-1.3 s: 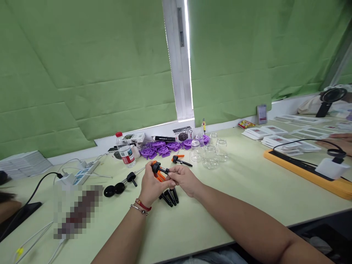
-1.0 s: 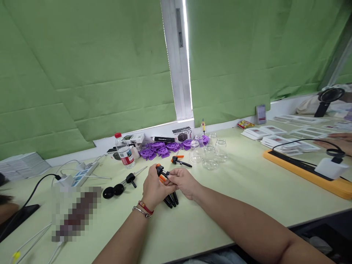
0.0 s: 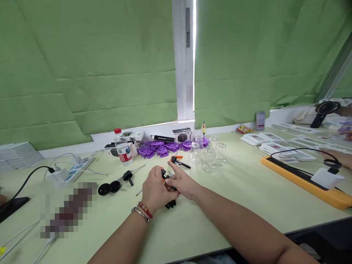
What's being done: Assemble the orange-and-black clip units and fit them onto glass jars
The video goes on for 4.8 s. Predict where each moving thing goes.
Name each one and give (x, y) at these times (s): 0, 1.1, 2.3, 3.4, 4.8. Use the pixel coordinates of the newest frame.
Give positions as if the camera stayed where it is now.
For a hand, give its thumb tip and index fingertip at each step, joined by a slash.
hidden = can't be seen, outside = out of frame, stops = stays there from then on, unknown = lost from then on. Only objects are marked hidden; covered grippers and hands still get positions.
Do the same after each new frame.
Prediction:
orange-and-black clip unit: (164, 175) (152, 175) (160, 188) (163, 193) (164, 193)
left hand: (174, 188)/(165, 173) (157, 170)/(158, 174) (157, 168)/(168, 189) (161, 171)/(171, 194) (162, 171)/(170, 192)
right hand: (165, 180)/(170, 163) (178, 172)/(174, 171) (176, 178)/(175, 180) (167, 184)/(166, 186) (166, 189)/(168, 184)

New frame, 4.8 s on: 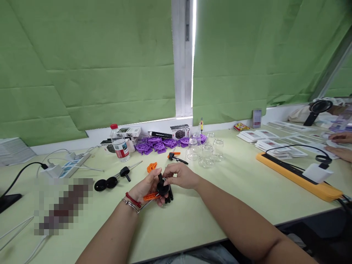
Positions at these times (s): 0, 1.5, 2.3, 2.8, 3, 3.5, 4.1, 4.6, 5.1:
orange-and-black clip unit: (162, 188) (160, 188) (161, 187) (156, 170) (155, 168) (170, 155) (173, 157) (176, 155) (176, 156)
left hand: (160, 168)/(167, 188) (157, 166)/(166, 187) (157, 166)/(166, 186) (163, 175)/(159, 169) (165, 178)/(154, 161) (161, 168)/(142, 149) (146, 167)/(135, 154) (129, 166)/(126, 159) (129, 174)/(130, 172)
right hand: (163, 185)/(166, 180) (164, 185)/(166, 180) (162, 184)/(166, 179) (163, 167)/(159, 187) (160, 171)/(161, 187) (175, 162)/(175, 164) (177, 163)/(178, 166) (180, 162)/(181, 161) (182, 163)/(182, 162)

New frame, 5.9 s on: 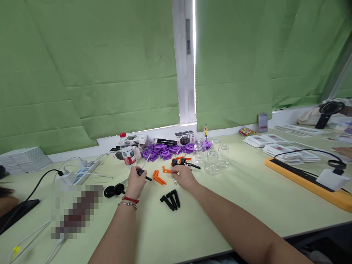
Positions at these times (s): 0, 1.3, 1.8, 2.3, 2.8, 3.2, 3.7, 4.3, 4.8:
black cap with metal tube: (141, 172) (158, 176) (154, 173) (154, 173) (156, 172) (158, 172) (158, 172) (157, 171) (155, 172)
orange plastic lever: (169, 171) (163, 174) (159, 167) (158, 167) (160, 167) (162, 167) (162, 166) (160, 166) (159, 166)
left hand: (146, 170)/(142, 170) (168, 178)/(164, 172) (151, 166)/(158, 166) stops
right hand: (173, 175)/(169, 174) (172, 178)/(170, 174) (176, 176)/(175, 176) (178, 184)/(178, 184) (179, 183)/(178, 183) (179, 182)/(178, 183) (191, 159)/(192, 163) (198, 177)/(196, 180) (185, 177)/(180, 178)

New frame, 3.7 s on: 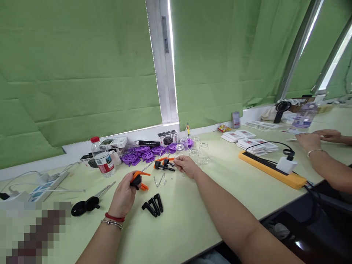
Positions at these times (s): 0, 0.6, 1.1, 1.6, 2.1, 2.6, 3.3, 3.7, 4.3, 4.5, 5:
black cap with metal tube: (136, 180) (134, 180) (134, 180) (132, 181) (146, 182) (155, 192) (136, 179) (144, 184) (139, 185) (141, 187) (141, 187)
orange plastic lever: (140, 173) (138, 173) (138, 172) (136, 173) (151, 175) (146, 172) (139, 169) (147, 174) (138, 172) (143, 174) (143, 173)
black plastic handle: (159, 202) (159, 202) (159, 202) (159, 202) (159, 202) (159, 202) (159, 202) (159, 202) (159, 195) (154, 188) (156, 188)
small metal spring: (155, 181) (155, 181) (155, 181) (155, 176) (154, 170) (151, 175) (147, 182) (154, 185) hidden hidden hidden
left hand: (133, 172)/(140, 173) (132, 172)/(139, 173) (130, 173)/(137, 173) (128, 173)/(135, 173) (139, 174)/(150, 173) (150, 178)/(158, 185) (134, 174)/(137, 173) (143, 176)/(148, 180) (140, 174)/(140, 179) (144, 176)/(144, 182) (144, 176)/(142, 182)
right hand: (173, 161)/(175, 164) (182, 178)/(180, 181) (168, 179)/(163, 181) (158, 185)/(159, 187) (159, 164)/(157, 164) (151, 177)/(150, 178) (150, 188)/(149, 184) (155, 187)/(156, 191) (164, 197)/(164, 196) (161, 190)/(161, 191) (159, 189)/(154, 190)

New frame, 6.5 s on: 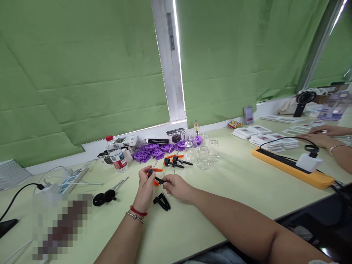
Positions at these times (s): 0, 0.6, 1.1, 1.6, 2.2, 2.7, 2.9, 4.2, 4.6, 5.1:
black cap with metal tube: (151, 174) (150, 169) (158, 172) (159, 174) (158, 176) (156, 174) (152, 176) (163, 195) stops
orange plastic lever: (157, 170) (147, 175) (157, 168) hidden hidden hidden hidden (151, 203) stops
black plastic handle: (161, 181) (161, 177) (168, 185) (166, 183) (164, 181) (162, 180) (159, 182) hidden hidden hidden
left hand: (154, 172)/(150, 169) (155, 172)/(149, 161) (171, 191)/(158, 167) (169, 188)/(160, 172) (169, 192)/(157, 172) (167, 186)/(156, 173) (166, 184)/(153, 173) (161, 184)/(166, 194) stops
right hand: (165, 185)/(161, 186) (161, 181)/(164, 188) (161, 181)/(163, 186) (161, 184)/(166, 188) (164, 188)/(166, 192) (163, 182)/(166, 190) (175, 169)/(175, 173) (166, 187)/(162, 191) (166, 189)/(164, 192) (164, 191)/(165, 193)

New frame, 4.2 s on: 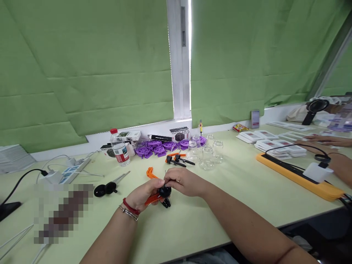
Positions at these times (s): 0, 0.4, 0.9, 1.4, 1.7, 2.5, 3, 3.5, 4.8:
left hand: (164, 181)/(167, 191) (165, 182)/(169, 191) (166, 181)/(168, 192) (168, 184)/(169, 195) (169, 186)/(169, 195) (169, 186)/(169, 197) (168, 187)/(169, 198) (170, 188)/(171, 197) (167, 185)/(168, 195)
right hand: (168, 183)/(165, 187) (168, 185)/(166, 188) (166, 188)/(167, 190) (167, 187)/(169, 190) (167, 192)/(169, 192) (168, 192)/(170, 193) (167, 194)/(170, 193) (170, 193)/(169, 194) (172, 190)/(171, 193)

